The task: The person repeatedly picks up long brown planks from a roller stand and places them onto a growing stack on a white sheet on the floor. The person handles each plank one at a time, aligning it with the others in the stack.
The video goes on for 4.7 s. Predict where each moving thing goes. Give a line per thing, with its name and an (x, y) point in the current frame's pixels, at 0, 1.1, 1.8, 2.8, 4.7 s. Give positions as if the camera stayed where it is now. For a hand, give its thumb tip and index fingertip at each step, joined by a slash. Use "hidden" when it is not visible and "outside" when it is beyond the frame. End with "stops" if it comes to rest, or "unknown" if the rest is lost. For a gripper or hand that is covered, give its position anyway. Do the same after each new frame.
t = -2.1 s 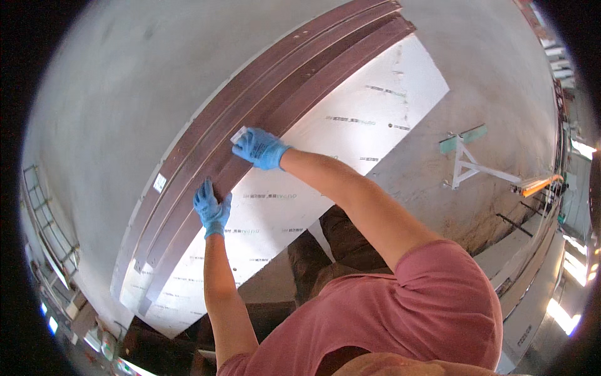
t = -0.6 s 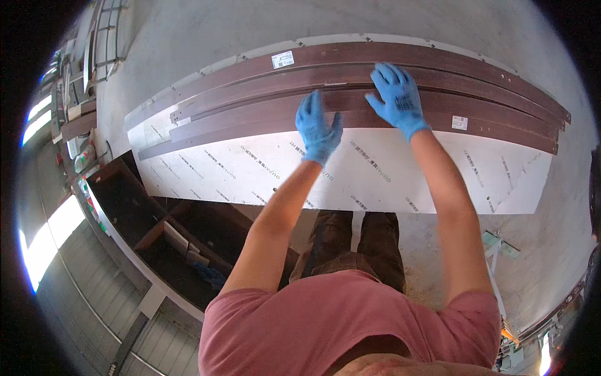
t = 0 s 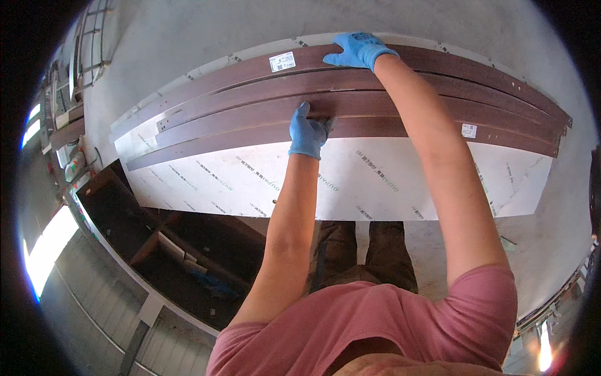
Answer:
long brown plank with white label: (357, 127) (436, 144) (480, 205) (480, 205) hidden
long brown plank with white label: hidden (485, 361) (485, 361) (488, 333) (370, 135)
stack of long brown planks: (343, 80) (398, 88) stops
left hand: (305, 105)/(312, 99) (333, 103)/(330, 92) (395, 178)/(384, 173) (504, 318)/(502, 301) (268, 135)/(274, 133)
right hand: (326, 60)/(337, 41) (383, 140)/(403, 117) (450, 335)/(452, 342) (443, 339)/(444, 342) (387, 141)/(393, 123)

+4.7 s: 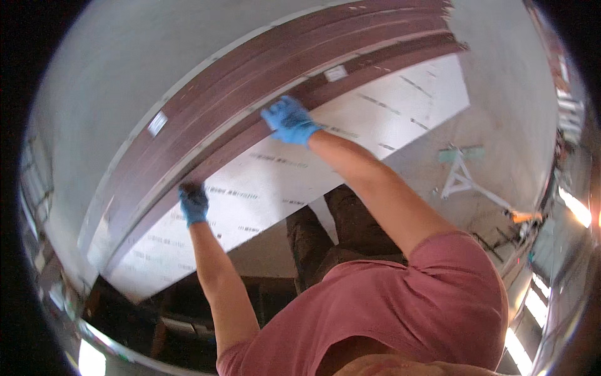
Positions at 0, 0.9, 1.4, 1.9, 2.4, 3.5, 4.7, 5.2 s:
long brown plank with white label: (258, 132) (273, 114) (259, 123) (242, 121) stops
long brown plank with white label: hidden hidden hidden (513, 258) (513, 258) (490, 252) (448, 218) (308, 230)
left hand: (191, 177)/(196, 173) (183, 185)/(201, 182) (185, 170)/(196, 169) (267, 147)/(263, 151) (381, 193)/(377, 195) (420, 197)/(410, 190) (480, 185)/(479, 174) (150, 196)/(158, 186)
right hand: (277, 129)/(273, 111) (266, 115)/(267, 111) (281, 140)/(279, 124) (424, 234)/(431, 231) (458, 278)/(462, 281) (470, 282)/(473, 285) (427, 293)/(443, 289) (364, 272)/(393, 245)

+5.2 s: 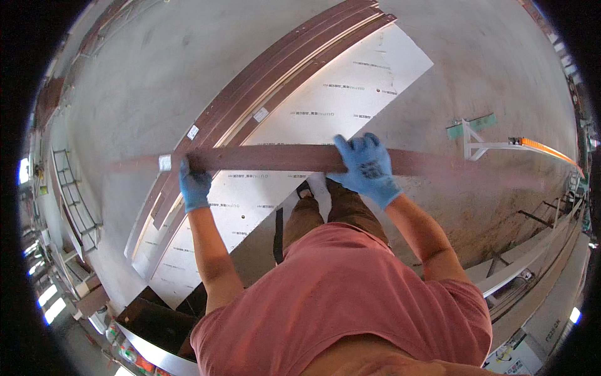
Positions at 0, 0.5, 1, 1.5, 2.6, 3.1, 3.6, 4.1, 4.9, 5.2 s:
long brown plank with white label: (282, 158) (250, 137) (248, 132) (246, 135) (239, 140) (248, 115) (300, 82) stops
short brown plank with white label: hidden hidden hidden hidden hidden hidden (515, 278) (515, 278) (507, 252) (499, 249)
left hand: (183, 162)/(188, 156) (186, 213)/(191, 212) (204, 194)/(210, 189) (212, 192)/(218, 187) (215, 179)/(224, 176) (203, 189)/(211, 188) (257, 165)/(259, 170) (309, 150)/(305, 154) (452, 214)/(446, 209) (462, 217)/(463, 204)
right hand: (331, 177)/(338, 140) (266, 146)/(252, 124) (270, 134)/(257, 118) (278, 126)/(266, 111) (282, 115)/(271, 99) (275, 116)/(268, 102) (361, 191)/(368, 184) (460, 256)/(466, 259) (495, 269)/(500, 271) (488, 261)/(495, 258)

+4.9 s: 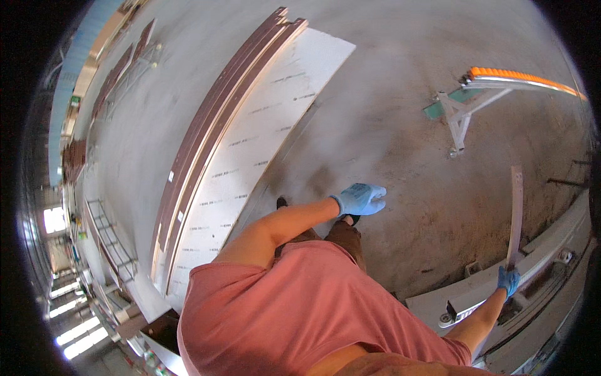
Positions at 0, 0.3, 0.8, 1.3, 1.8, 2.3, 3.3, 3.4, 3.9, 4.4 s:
short brown plank with white label: (514, 243) (493, 240) (279, 181) (249, 117) (259, 96) (259, 98) (253, 104) stops
left hand: (383, 202)/(377, 198) (391, 203)/(395, 186) (296, 196)/(299, 170) (242, 161)/(231, 153) (251, 140)/(240, 136) (246, 138)/(236, 133) (253, 183)/(253, 172) (254, 185)/(252, 175) (320, 175)/(319, 162) (312, 194)/(306, 184)
right hand: (503, 269)/(512, 270) (485, 259)/(498, 254) (313, 202)/(324, 185) (263, 167)/(264, 149) (297, 183)/(304, 173) (297, 185)/(307, 180) (326, 238)/(333, 238) (335, 242)/(342, 244) (407, 247)/(414, 247) (452, 241)/(458, 240)

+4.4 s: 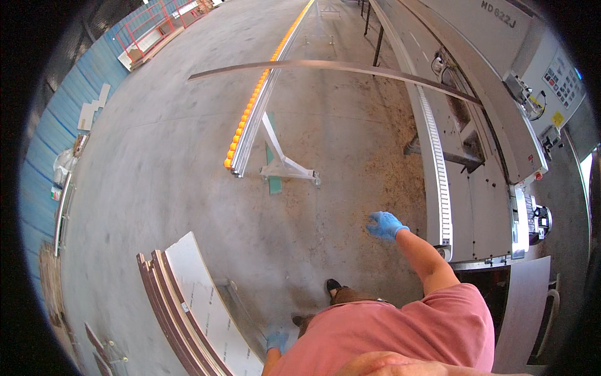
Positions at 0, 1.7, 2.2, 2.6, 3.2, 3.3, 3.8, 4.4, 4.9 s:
long plain brown plank: (338, 66) (337, 134) (333, 172) (300, 212) (234, 361) (234, 375) outside (220, 374) outside
left hand: (292, 330)/(284, 329) (288, 314)/(288, 315) (271, 233)/(276, 234) (249, 214)/(255, 210) (214, 374)/(214, 369) outside outside outside outside
right hand: (371, 228)/(376, 218) (384, 152)/(388, 130) (382, 191)/(389, 172) (377, 230)/(380, 211) (277, 344)/(259, 328) (262, 352)/(241, 339) (226, 363)/(208, 360) (225, 361)/(214, 360) (223, 358)/(213, 358)

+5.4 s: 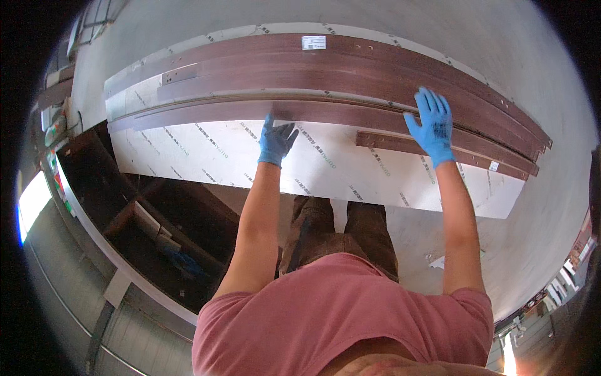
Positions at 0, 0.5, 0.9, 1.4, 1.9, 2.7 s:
long plain brown plank: (333, 113) (313, 112) (308, 103) (311, 103) (358, 104) (358, 104)
stack of long brown planks: (338, 66) (328, 67) (324, 66) (327, 70) (361, 58) (361, 58)
left hand: (268, 113)/(282, 119) (276, 106)/(283, 101) (278, 97)/(285, 94) (278, 95)/(285, 93) (274, 106)/(279, 113) (362, 179)/(354, 174)
right hand: (407, 112)/(418, 92) (309, 41)/(324, 30) (309, 44)/(323, 34) (311, 41)/(325, 28) (364, 190)/(378, 180) (364, 276)/(363, 269)

